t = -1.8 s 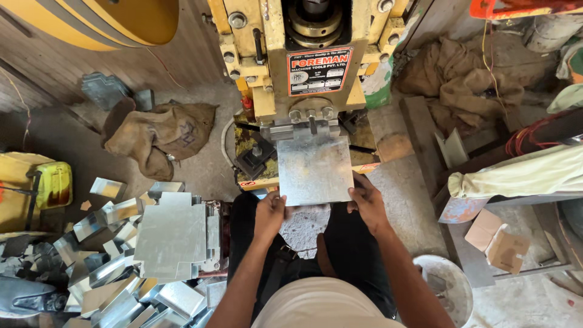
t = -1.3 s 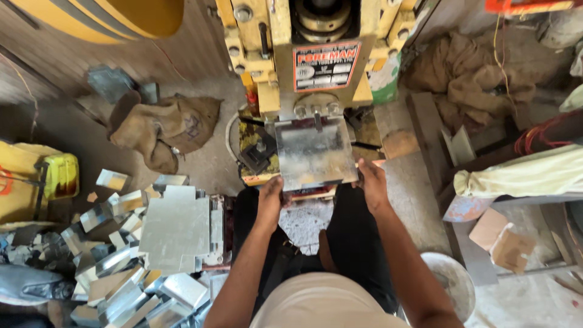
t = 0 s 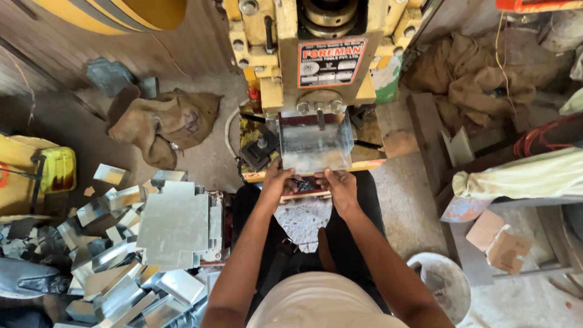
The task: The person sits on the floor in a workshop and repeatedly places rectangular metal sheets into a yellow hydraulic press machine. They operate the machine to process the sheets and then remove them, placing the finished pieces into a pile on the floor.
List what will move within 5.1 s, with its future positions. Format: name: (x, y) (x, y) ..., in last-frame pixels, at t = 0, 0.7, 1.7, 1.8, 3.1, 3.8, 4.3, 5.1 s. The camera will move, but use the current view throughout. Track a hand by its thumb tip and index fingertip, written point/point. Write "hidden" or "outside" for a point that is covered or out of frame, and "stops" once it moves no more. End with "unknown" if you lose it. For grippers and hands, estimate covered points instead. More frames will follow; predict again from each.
notched galvanized metal sheet: (315, 146) (317, 128) (315, 131) (314, 133) (233, 214) hidden hidden hidden
notched galvanized metal sheet: (173, 224) (173, 224) (173, 224) (173, 224) (173, 224) (177, 209) (182, 199) (323, 160)
left hand: (290, 168)/(290, 157) (316, 138)/(320, 152) (288, 158)/(285, 149) (287, 158)/(285, 156) (267, 218)/(266, 211) (170, 214)/(132, 211) (173, 207)/(166, 208) (293, 183)/(292, 186)
right hand: (327, 169)/(322, 172) (356, 159)/(331, 163) (334, 152)/(356, 131) (333, 153)/(357, 131) (264, 201)/(255, 195) (320, 204)/(313, 204) (314, 207)/(308, 205) (356, 178)/(366, 158)

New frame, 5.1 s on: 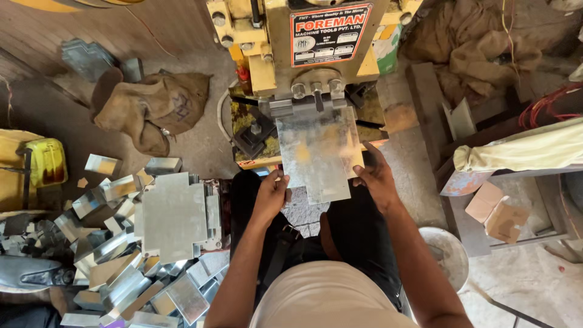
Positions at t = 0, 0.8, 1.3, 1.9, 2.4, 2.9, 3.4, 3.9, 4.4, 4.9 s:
notched galvanized metal sheet: (320, 151) (315, 134) (331, 148) (314, 144) (316, 137) (316, 126) (316, 135) (317, 128) (319, 119) (324, 131)
left hand: (289, 176)/(289, 180) (259, 158)/(283, 157) (304, 186)/(314, 164) (290, 172)/(288, 165) (267, 151)/(295, 162) (261, 153)/(284, 144) (292, 164)/(291, 155) (313, 189)/(320, 189) (318, 139)/(326, 152) (298, 163)/(289, 145)
right hand: (355, 169)/(365, 146) (389, 129)/(359, 132) (342, 223)/(328, 212) (352, 159)/(360, 138) (378, 133)/(357, 133) (358, 118)/(347, 120) (331, 161)/(323, 162) (333, 155)/(331, 154) (374, 140)/(344, 145) (345, 145)/(356, 120)

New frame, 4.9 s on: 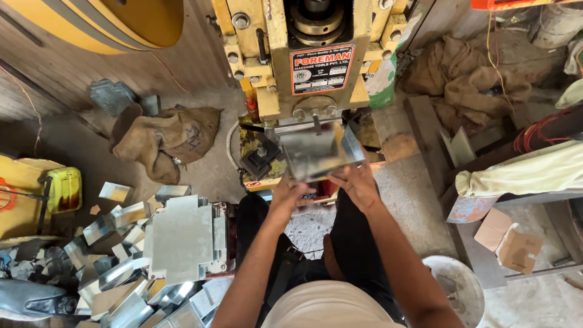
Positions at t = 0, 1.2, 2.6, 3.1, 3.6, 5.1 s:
notched galvanized metal sheet: (179, 239) (179, 239) (148, 251) (254, 203) (313, 170) (327, 154)
left hand: (299, 182)/(291, 166) (300, 176)/(278, 152) (149, 243)/(102, 261) (218, 208)/(216, 206) (292, 197)/(296, 195) (296, 195)/(313, 177)
right hand: (343, 165)/(353, 143) (358, 144)/(353, 139) (321, 213)/(316, 211) (319, 236)/(313, 209) (350, 194)/(341, 186) (344, 202)/(334, 193)

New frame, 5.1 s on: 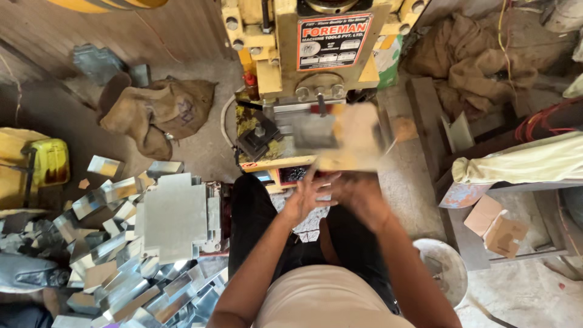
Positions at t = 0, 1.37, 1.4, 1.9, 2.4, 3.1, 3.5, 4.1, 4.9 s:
notched galvanized metal sheet: (335, 137) (317, 142) (319, 142) (318, 135) (315, 134) (320, 127) (337, 165) (317, 128) (300, 140)
left hand: (301, 179)/(317, 160) (266, 161)/(286, 159) (265, 160)/(287, 159) (280, 158)/(308, 167) (291, 162)/(289, 150) (316, 137)/(320, 151) (310, 166)/(310, 174) (293, 149)/(279, 133) (303, 153)/(275, 128)
right hand: (349, 187)/(339, 177) (377, 151)/(358, 147) (378, 152)/(358, 147) (362, 133)/(358, 131) (327, 161)/(322, 164) (349, 157)/(335, 161) (381, 148)/(352, 145) (339, 144)/(353, 120) (360, 135)/(352, 124)

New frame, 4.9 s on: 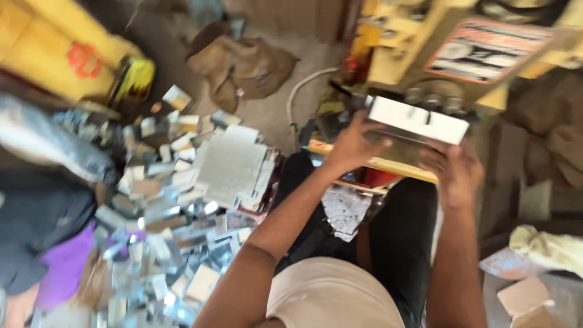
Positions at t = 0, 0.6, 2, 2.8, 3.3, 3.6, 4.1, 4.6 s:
notched galvanized metal sheet: (414, 128) (250, 185) hidden hidden hidden hidden hidden hidden
notched galvanized metal sheet: (228, 166) (228, 166) (228, 166) (228, 154) (234, 149) (230, 156) (236, 160) (236, 149)
left hand: (386, 145)/(365, 112) (323, 188)/(321, 179) (274, 169)/(250, 148) (261, 165)/(247, 143) (232, 141)/(202, 128) (222, 147)/(194, 138) (279, 183)/(245, 162) (256, 164)/(253, 158)
right hand: (456, 151)/(448, 137) (305, 190)/(289, 188) (362, 191)/(352, 190) (365, 190)/(356, 187) (363, 194)/(355, 191) (366, 197)/(358, 195) (357, 191)/(349, 190) (365, 195)/(356, 193)

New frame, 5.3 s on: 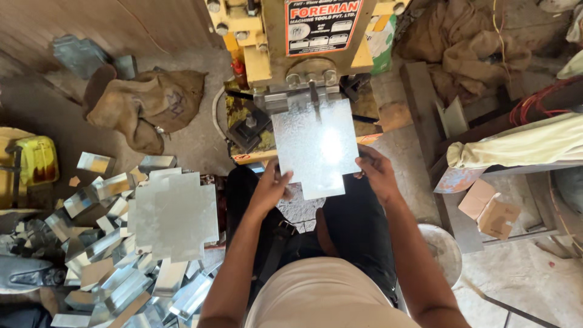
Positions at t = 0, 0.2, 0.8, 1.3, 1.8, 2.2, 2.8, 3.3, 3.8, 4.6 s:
notched galvanized metal sheet: (315, 146) (310, 141) (309, 132) (316, 126) (308, 140) (310, 131) (318, 123) (330, 126) (306, 124) (303, 111)
left hand: (287, 170)/(285, 163) (281, 166)/(280, 161) (261, 148)/(281, 152) (258, 149)/(281, 139) (284, 160)/(278, 145) (278, 161)/(280, 162) (251, 152)/(274, 153) (278, 148)/(298, 151) (281, 153)/(277, 140) (306, 128)/(311, 140)
right hand: (356, 159)/(354, 147) (352, 158)/(352, 141) (365, 129)/(355, 143) (358, 121)/(355, 118) (358, 160)/(359, 150) (344, 155)/(351, 138) (383, 137)/(356, 128) (370, 130)/(358, 122) (324, 148)/(319, 152) (354, 146)/(332, 152)

